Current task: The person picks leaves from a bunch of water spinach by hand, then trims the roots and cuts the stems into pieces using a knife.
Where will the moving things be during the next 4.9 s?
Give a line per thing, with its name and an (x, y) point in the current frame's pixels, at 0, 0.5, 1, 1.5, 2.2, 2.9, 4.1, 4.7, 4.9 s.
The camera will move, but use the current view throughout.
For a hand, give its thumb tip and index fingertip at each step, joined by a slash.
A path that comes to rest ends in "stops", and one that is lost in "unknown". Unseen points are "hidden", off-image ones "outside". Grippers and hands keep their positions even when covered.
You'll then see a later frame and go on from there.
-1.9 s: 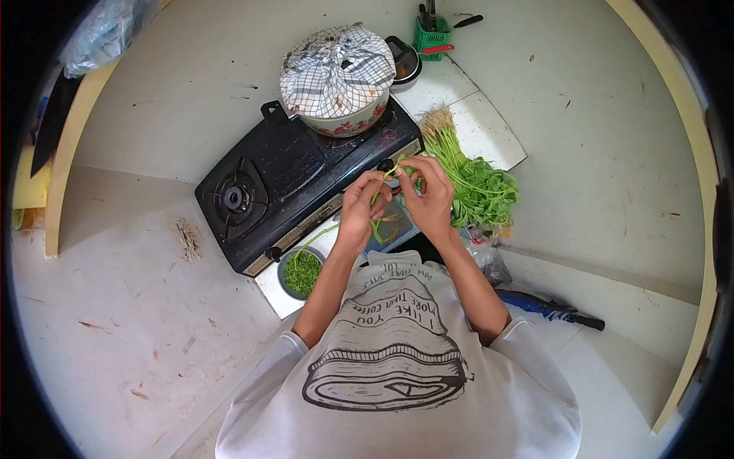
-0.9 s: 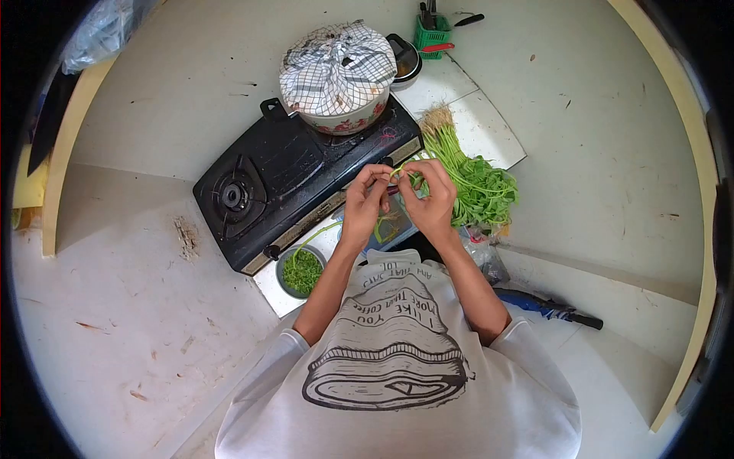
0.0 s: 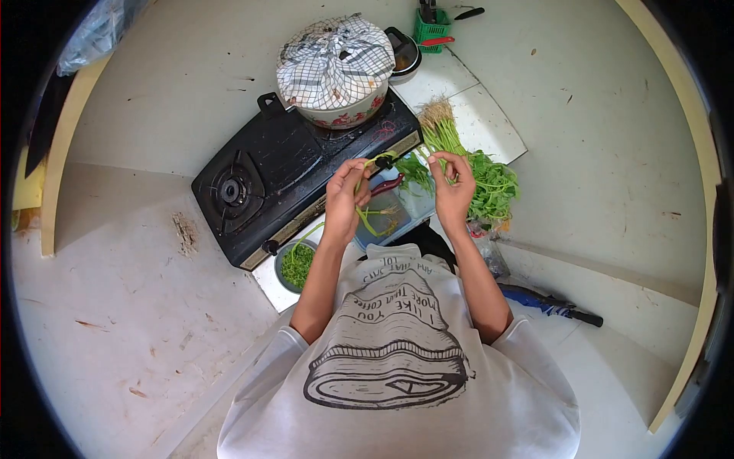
water spinach stalks: (359, 207) (350, 208) (349, 208) (353, 202) (364, 205) (358, 209) (339, 217) (316, 228) (311, 235)
left hand: (360, 166)/(368, 163) (343, 168)/(351, 163) (341, 165)/(346, 164) (355, 164)/(363, 163) (382, 169)/(386, 167) (368, 169)/(372, 169) (319, 172)/(326, 172) (260, 226)/(257, 220) (262, 244)/(254, 242)
right hand: (433, 162)/(435, 159) (433, 179)/(429, 173) (418, 165)/(418, 159) (430, 175)/(434, 166) (404, 172)/(403, 160) (432, 166)/(433, 160) (412, 215)/(404, 204) (380, 218)/(376, 212) (372, 216)/(368, 210)

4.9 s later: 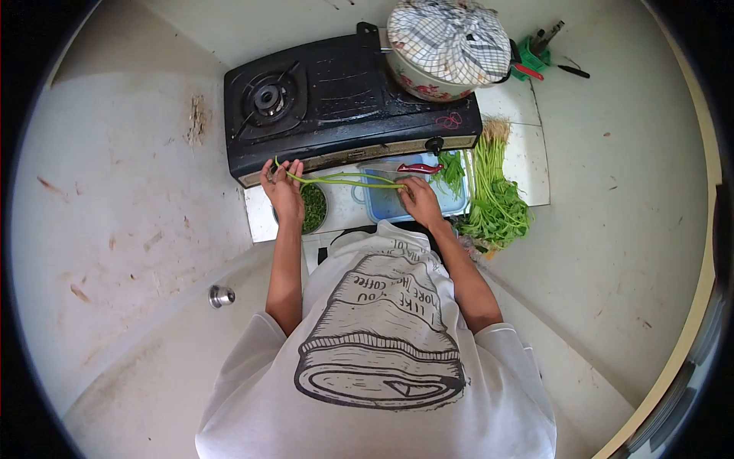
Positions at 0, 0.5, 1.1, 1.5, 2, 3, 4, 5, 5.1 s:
water spinach stalks: (335, 180) (338, 170) (329, 175) (360, 195) (390, 235) (338, 207) (322, 210) (315, 213) (314, 215)
red-handled kitchen knife: (399, 169) (399, 169) (399, 169) (399, 169) (399, 169) (399, 169) (414, 180) (412, 198) (411, 210)
left hand: (280, 167)/(271, 161) (289, 189)/(291, 181) (305, 199)/(299, 193) (396, 201)/(388, 186) (440, 208)/(439, 201) (400, 178)/(400, 181) (368, 178)/(367, 177) (362, 176)/(362, 178) (362, 178)/(361, 180)
right hand: (402, 191)/(400, 183) (405, 194)/(405, 185) (401, 191)/(401, 185) (425, 195)/(424, 187) (459, 207)/(453, 187) (420, 181)/(421, 161) (424, 189)/(420, 179) (425, 208)/(421, 202) (421, 216)/(416, 210)

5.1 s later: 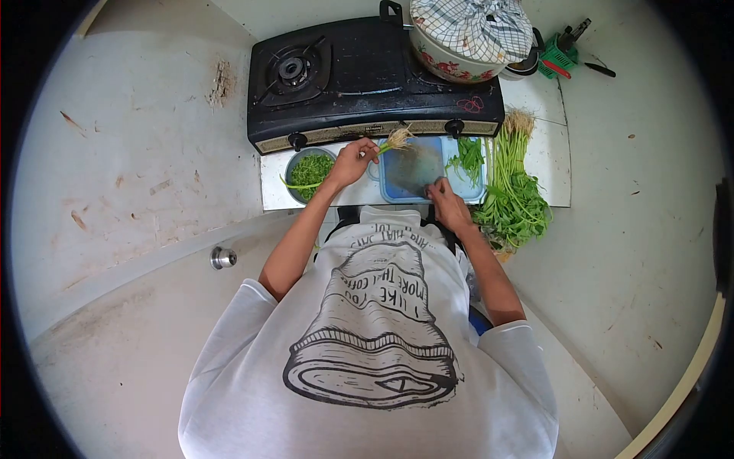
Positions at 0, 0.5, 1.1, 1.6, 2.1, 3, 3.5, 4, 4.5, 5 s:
water spinach stalks: (325, 182) (320, 194) (325, 193) (325, 189) (320, 195) (349, 174) (350, 175) (351, 179) stops
red-handled kitchen knife: (425, 192) (432, 166) (420, 204) (422, 178) (439, 168) (446, 204) (434, 198) (426, 196) (422, 192) (422, 190)
left hand: (377, 151)/(376, 153) (368, 160)/(369, 159) (372, 161)/(371, 153) (369, 159)/(371, 146) (359, 165)/(361, 152) (400, 165)/(400, 158) stops
right hand: (435, 198)/(430, 191) (439, 172)/(437, 164) (432, 209)/(428, 202) (428, 184)/(426, 176) (448, 175)/(445, 168) (445, 215)/(450, 214) (434, 207)/(440, 203) (427, 203)/(435, 200) (422, 200)/(430, 201) (420, 200)/(428, 198)

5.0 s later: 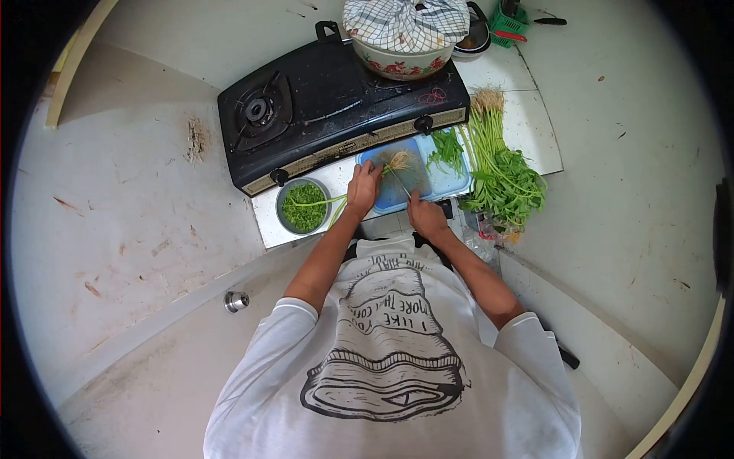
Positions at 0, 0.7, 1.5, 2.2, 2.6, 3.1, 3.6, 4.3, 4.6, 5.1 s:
right hand: (409, 204)/(417, 200) (398, 189)/(406, 187) (411, 206)/(415, 194) (406, 204)/(411, 193) (405, 202)/(412, 194) (404, 200)/(413, 195) (405, 202)/(413, 196) (407, 193)/(409, 186) (410, 198)/(415, 187) (398, 193)/(407, 189)

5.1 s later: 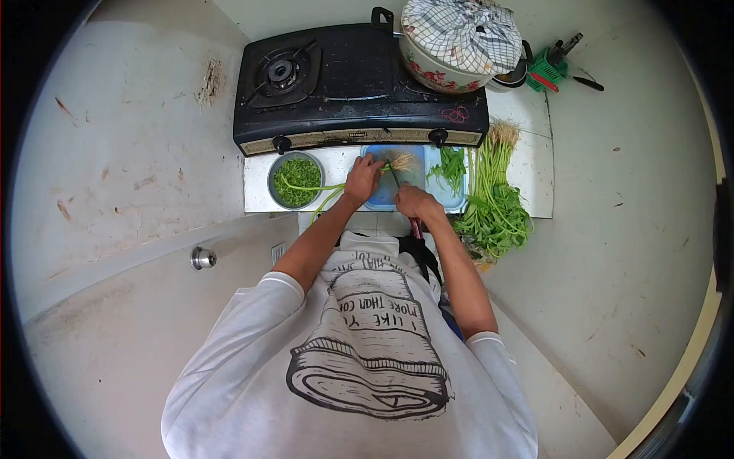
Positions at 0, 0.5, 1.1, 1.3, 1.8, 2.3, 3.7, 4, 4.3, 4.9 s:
water spinach stalks: (338, 187) (338, 186) (336, 187) (335, 187) (336, 186) (337, 186) (336, 186) (317, 186) (298, 186) (312, 205)
red-handled kitchen knife: (400, 188) (399, 191) (398, 195) (398, 191) (398, 195) (397, 196) (402, 204) (401, 202) (394, 189) (388, 187)
left hand: (376, 175)/(383, 165) (378, 175)/(383, 165) (378, 174)/(384, 166) (378, 175)/(384, 166) (377, 175)/(384, 167) (377, 175)/(384, 167) (377, 174)/(382, 165) (363, 170)/(364, 161) (347, 164)/(346, 154) (369, 188)/(364, 176)
right hand: (394, 194)/(403, 193) (393, 199)/(403, 203) (391, 203)/(402, 201) (392, 202)/(404, 204) (395, 208)/(405, 199) (393, 201)/(402, 199) (399, 213)/(410, 211) (403, 212)/(413, 208) (404, 200)/(409, 192) (374, 181)/(373, 177)

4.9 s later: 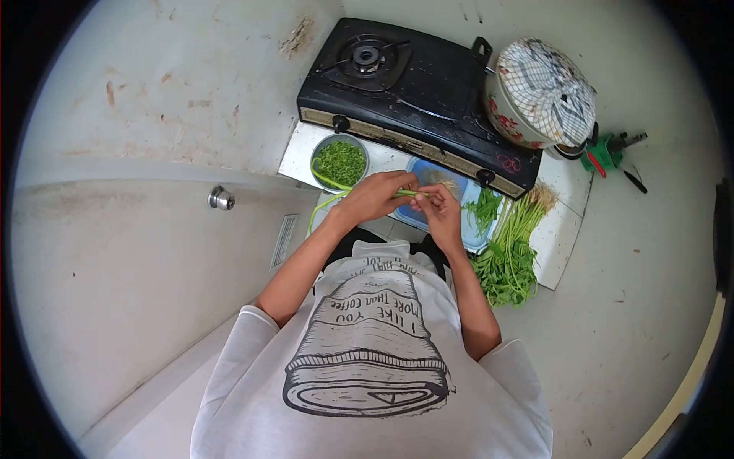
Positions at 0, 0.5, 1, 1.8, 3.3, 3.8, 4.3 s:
water spinach stalks: (347, 192) (377, 177) (400, 154) (416, 156) (434, 169) stops
water spinach root end: (440, 186) (440, 186) (440, 186) (440, 186) (433, 190) (457, 216) (437, 174)
water spinach root end: (444, 180) (444, 180) (444, 180) (444, 180) (445, 191) (462, 218) (457, 181)
left hand: (413, 199)/(412, 186) (371, 182)/(371, 175) (373, 154)/(378, 142) (393, 153)/(392, 147) (425, 191)/(425, 187) (453, 208)/(455, 199) (437, 171)/(439, 160)
right hand: (419, 195)/(419, 190) (439, 186)/(439, 182) (463, 186)/(462, 184) (466, 183)/(466, 181) (451, 197)/(453, 192) (458, 213)/(460, 216) (460, 181)/(466, 175)

